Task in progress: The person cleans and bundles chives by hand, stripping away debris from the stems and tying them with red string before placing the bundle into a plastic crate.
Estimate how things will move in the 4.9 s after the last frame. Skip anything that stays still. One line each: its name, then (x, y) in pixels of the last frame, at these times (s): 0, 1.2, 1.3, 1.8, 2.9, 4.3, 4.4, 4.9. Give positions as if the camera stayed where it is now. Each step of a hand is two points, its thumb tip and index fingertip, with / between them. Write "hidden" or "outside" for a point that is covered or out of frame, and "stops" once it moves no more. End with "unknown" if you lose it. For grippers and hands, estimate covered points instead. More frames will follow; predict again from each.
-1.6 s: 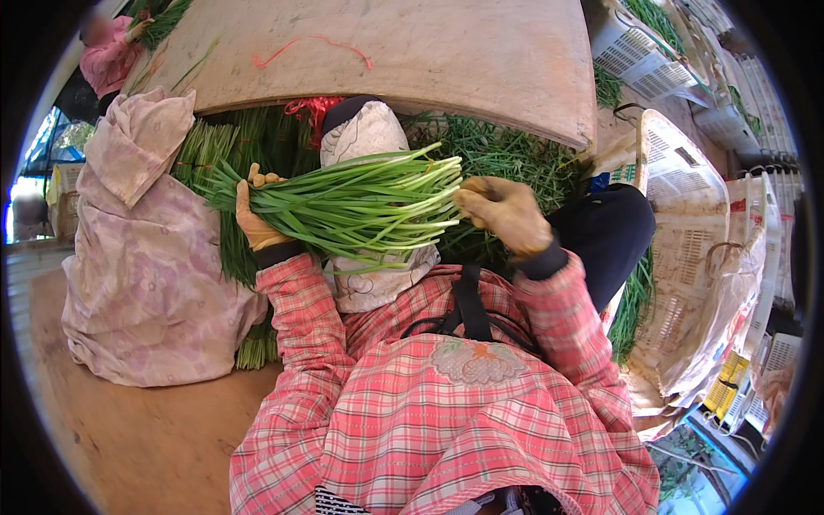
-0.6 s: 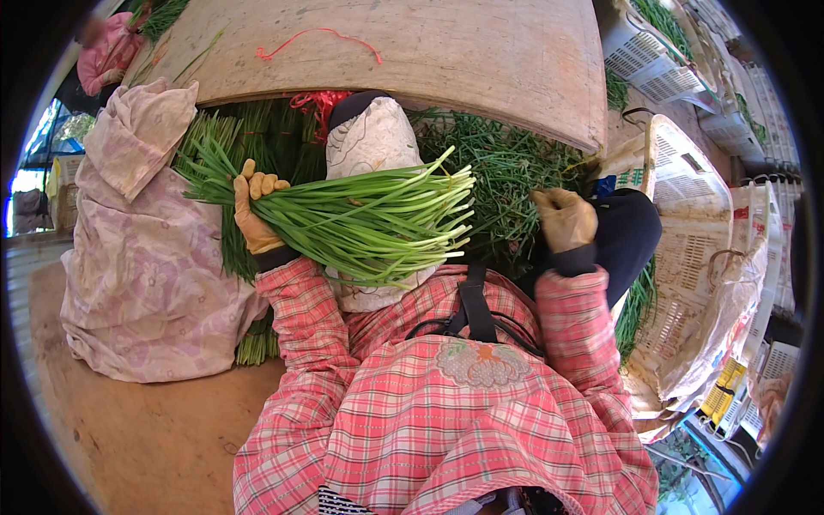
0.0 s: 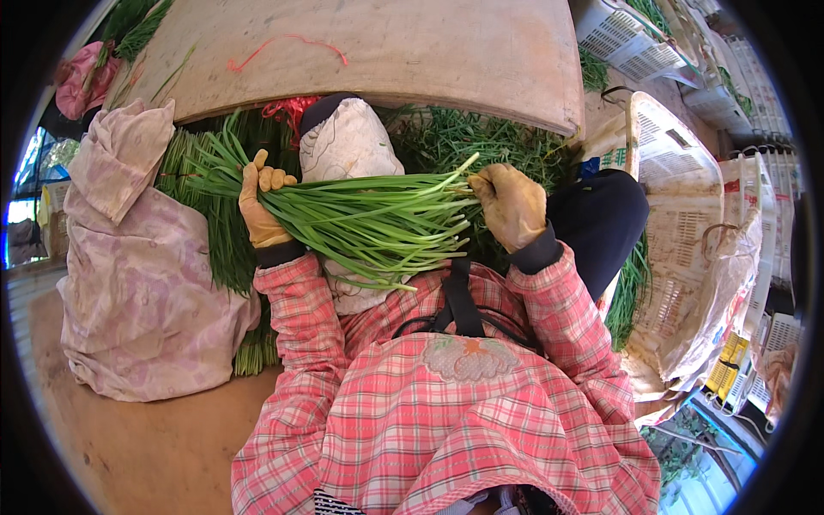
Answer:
bunch of green chives: (350, 216) (336, 212) (341, 206) (322, 218) (293, 240) (313, 235) (316, 230) (339, 222)
left hand: (245, 168)/(261, 151) (254, 177)/(269, 167) (253, 171)/(268, 161) (228, 202)/(235, 192) (214, 201)/(229, 181) (233, 204)/(245, 195) (231, 198)/(244, 188) (242, 199)/(253, 187)
right hand: (476, 182)/(486, 183) (494, 182)/(501, 181) (519, 171)/(523, 169) (487, 193)/(494, 183) (353, 214)/(356, 208) (406, 201)/(425, 187) (405, 198)/(416, 195) (465, 224)/(471, 199)

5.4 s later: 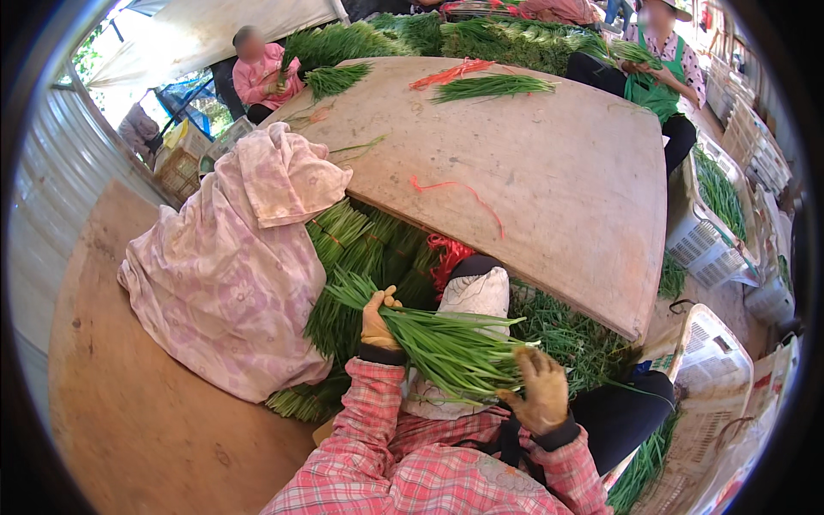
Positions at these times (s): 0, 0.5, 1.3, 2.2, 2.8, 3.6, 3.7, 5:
bunch of green chives: (438, 344) (435, 348) (460, 346) (450, 352) (448, 354) (445, 346) (444, 345) (448, 336)
left hand: (379, 291)/(390, 287) (385, 288)/(398, 288) (392, 302)/(401, 299) (379, 308)/(387, 301) (388, 309)/(396, 309) (387, 314)/(391, 306) (384, 310)/(389, 302) (400, 317)/(389, 301)
right hand: (505, 392)/(518, 361) (491, 404)/(500, 381) (538, 392)/(550, 362) (534, 364)/(538, 355) (598, 379)/(604, 374) (588, 376)/(610, 348) (552, 382)/(575, 345) (615, 374)/(619, 377)

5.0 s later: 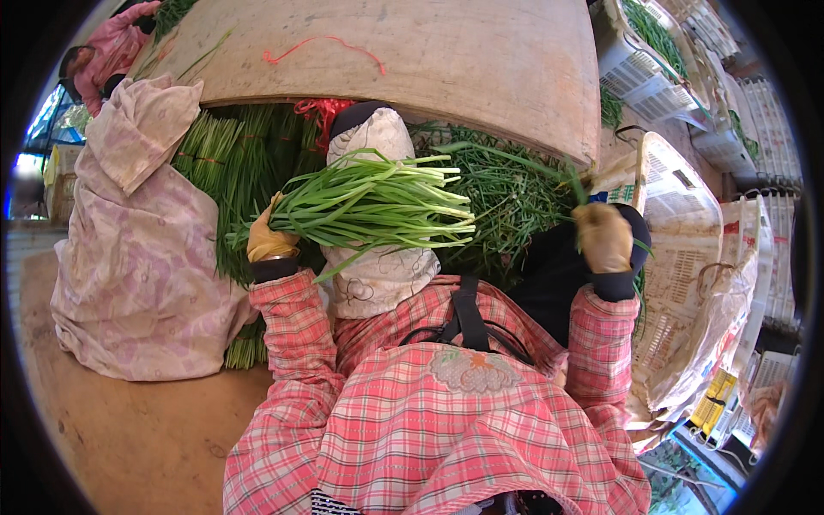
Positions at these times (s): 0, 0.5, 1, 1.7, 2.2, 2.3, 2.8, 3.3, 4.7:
bunch of green chives: (360, 209) (349, 210) (329, 214) (346, 220) (332, 218) (333, 217) (319, 215) (319, 223) (504, 149)
left hand: (298, 209)/(282, 197) (291, 211)/(273, 195) (277, 206)/(270, 193) (265, 205)/(262, 193) (251, 197)/(249, 183) (254, 203)/(249, 189) (228, 184)/(236, 181) (236, 173)/(247, 163) (478, 203)/(499, 213)
right hand: (573, 211)/(579, 214) (510, 179)/(514, 177) (401, 207)/(397, 173) (568, 222)/(569, 214) (436, 272)/(431, 258) (475, 262)/(475, 256) (411, 251)/(420, 220) (415, 276)/(420, 179) (502, 213)/(509, 195)

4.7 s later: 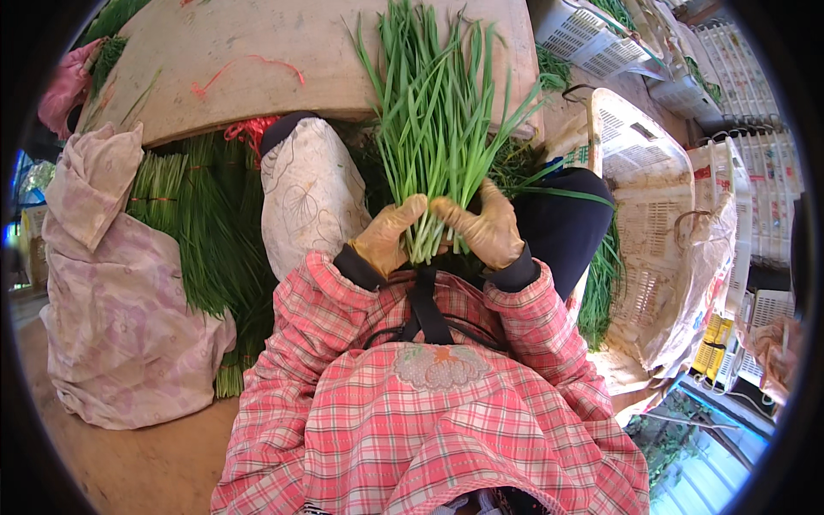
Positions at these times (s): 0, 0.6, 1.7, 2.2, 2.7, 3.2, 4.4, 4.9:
bunch of green chives: (435, 135) (407, 115) (390, 140) (389, 119) (393, 130) (378, 121) (375, 135) (381, 135)
left hand: (415, 197)/(443, 202) (415, 162)/(453, 161) (397, 222)/(425, 233) (413, 232)/(415, 230) (411, 225)/(413, 223) (391, 222)/(387, 211) (392, 229)/(413, 206) (408, 243)/(412, 216)
right hand: (441, 202)/(450, 181) (450, 201)/(438, 183) (415, 227)/(413, 214) (392, 148)/(404, 145) (458, 200)/(466, 170) (451, 201)/(446, 174) (418, 192)/(418, 152) (414, 207)/(422, 179)

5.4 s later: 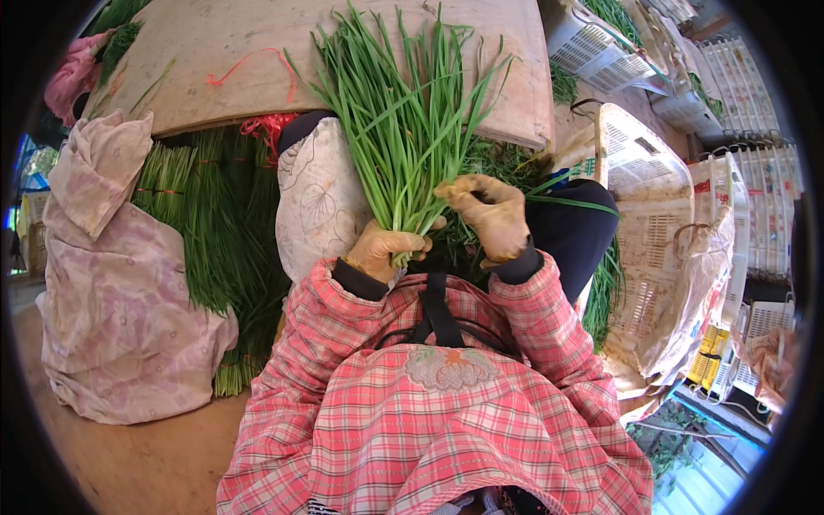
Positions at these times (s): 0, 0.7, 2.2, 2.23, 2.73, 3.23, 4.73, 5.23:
right hand: (451, 193)/(450, 191) (428, 187)/(433, 182) (432, 137)/(431, 127) (424, 135)/(424, 124) (464, 151)/(462, 156) (584, 204)/(573, 190) (507, 164)/(504, 156) (467, 126)/(471, 126)

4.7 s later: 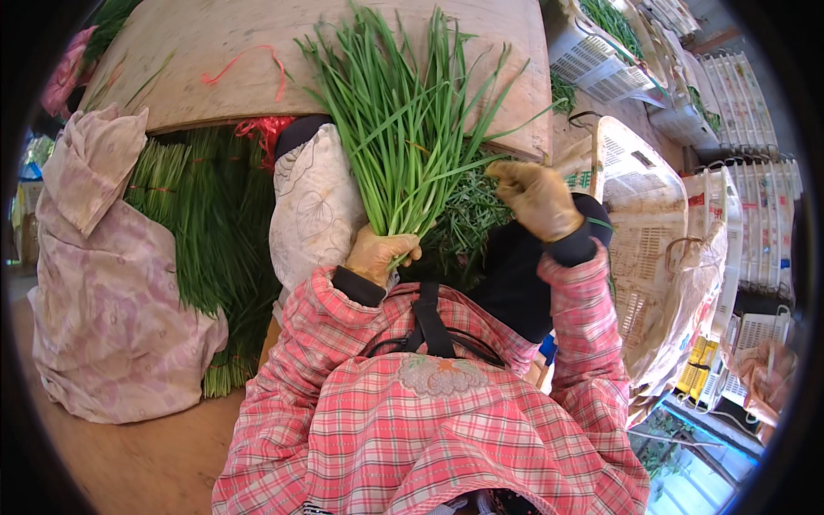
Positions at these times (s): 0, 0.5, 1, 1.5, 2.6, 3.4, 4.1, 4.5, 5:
bunch of green chives: (397, 142) (394, 142) (405, 144) (404, 142) (414, 155) (417, 157) (414, 153) (413, 144) (402, 135)
left hand: (414, 242)/(421, 217) (414, 241)/(415, 229) (413, 247)/(422, 225) (413, 241)/(426, 225) (420, 241)/(432, 231) (418, 241)/(435, 233) (424, 244)/(436, 217) (418, 232)/(433, 201) (420, 226)/(432, 197)
right hand: (500, 175)/(498, 167) (461, 136)/(465, 136) (584, 43)/(567, 42) (674, 63)/(660, 41) (498, 196)/(481, 196) (667, 164)/(657, 165) (490, 368)/(481, 367) (439, 287)/(442, 269) (443, 270)/(444, 252)

